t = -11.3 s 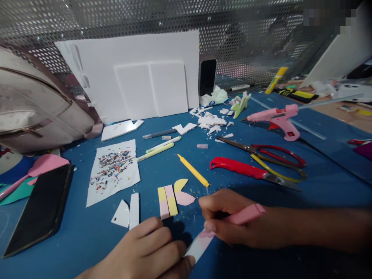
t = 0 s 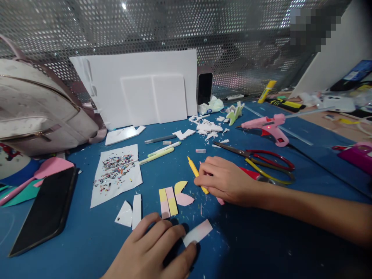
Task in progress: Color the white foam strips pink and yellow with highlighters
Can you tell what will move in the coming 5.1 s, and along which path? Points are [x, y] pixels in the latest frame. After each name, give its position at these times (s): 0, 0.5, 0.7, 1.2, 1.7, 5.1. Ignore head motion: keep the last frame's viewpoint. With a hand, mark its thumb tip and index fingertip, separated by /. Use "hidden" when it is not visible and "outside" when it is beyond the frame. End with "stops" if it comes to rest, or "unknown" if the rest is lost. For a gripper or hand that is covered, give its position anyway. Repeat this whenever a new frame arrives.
yellow highlighter pen: [197, 175] [196, 177] [198, 180] [199, 181] [198, 182] [230, 210]
wide white foam strip: [198, 233] [201, 240] [205, 249] [209, 248] [210, 249] [196, 222]
left hand: [190, 256]/[197, 244] [189, 261]/[201, 253] [188, 267]/[196, 256] [186, 265]/[198, 248] [183, 272]/[197, 253] [184, 253]/[198, 245]
right hand: [202, 184]/[199, 187] [200, 188]/[199, 190] [202, 188]/[202, 192] [203, 183]/[197, 181] [200, 194]/[200, 185] [208, 219]/[219, 217]

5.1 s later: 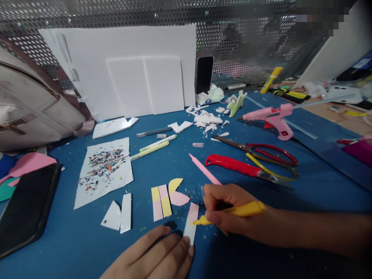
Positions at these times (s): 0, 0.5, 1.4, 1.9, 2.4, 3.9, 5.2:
yellow highlighter pen: [230, 213] [254, 223] [236, 214] [237, 214] [237, 213] [238, 214] [239, 222]
wide white foam strip: [191, 224] [201, 227] [200, 220] [200, 220] [201, 219] [198, 222] hidden
left hand: [177, 261]/[193, 249] [180, 266]/[196, 250] [184, 269]/[201, 243] [180, 269]/[200, 244] [183, 267]/[202, 241] [179, 270]/[199, 244] unknown
right hand: [205, 224]/[217, 220] [230, 240]/[229, 237] [197, 210]/[223, 213] [198, 210]/[223, 213] [198, 210]/[224, 215] [202, 213]/[224, 215] [201, 222]/[224, 222]

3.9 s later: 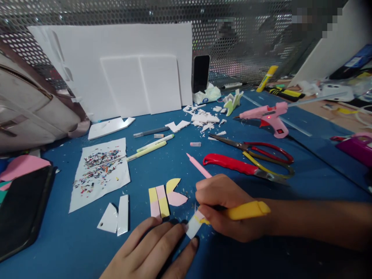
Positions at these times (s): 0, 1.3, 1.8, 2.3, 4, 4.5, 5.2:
yellow highlighter pen: [235, 213] [236, 221] [230, 217] [235, 220] [237, 212] [236, 211] [246, 196]
wide white foam strip: [196, 222] hidden hidden [202, 231] hidden [201, 222] [205, 224]
right hand: [199, 213]/[222, 215] [198, 223]/[221, 222] [195, 217]/[213, 217] [198, 219]/[220, 218] [199, 211]/[222, 213] [198, 211]/[221, 213] [222, 189]/[211, 191]

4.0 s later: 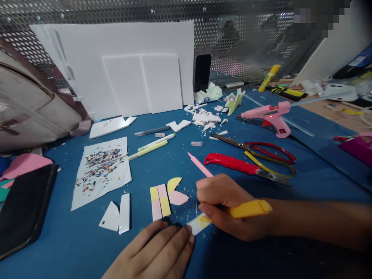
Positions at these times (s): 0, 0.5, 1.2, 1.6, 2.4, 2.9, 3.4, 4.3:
yellow highlighter pen: [238, 212] [238, 211] [248, 195] [237, 197] [232, 211] [239, 211] [238, 213] [239, 216]
wide white foam strip: hidden [202, 222] [206, 223] [203, 212] stops
right hand: [200, 210]/[224, 213] [199, 210]/[223, 213] [224, 189]/[213, 190] [209, 193]/[203, 189] [198, 207]/[221, 210] [201, 211]/[225, 213] [201, 218]/[225, 215] [202, 223]/[225, 218]

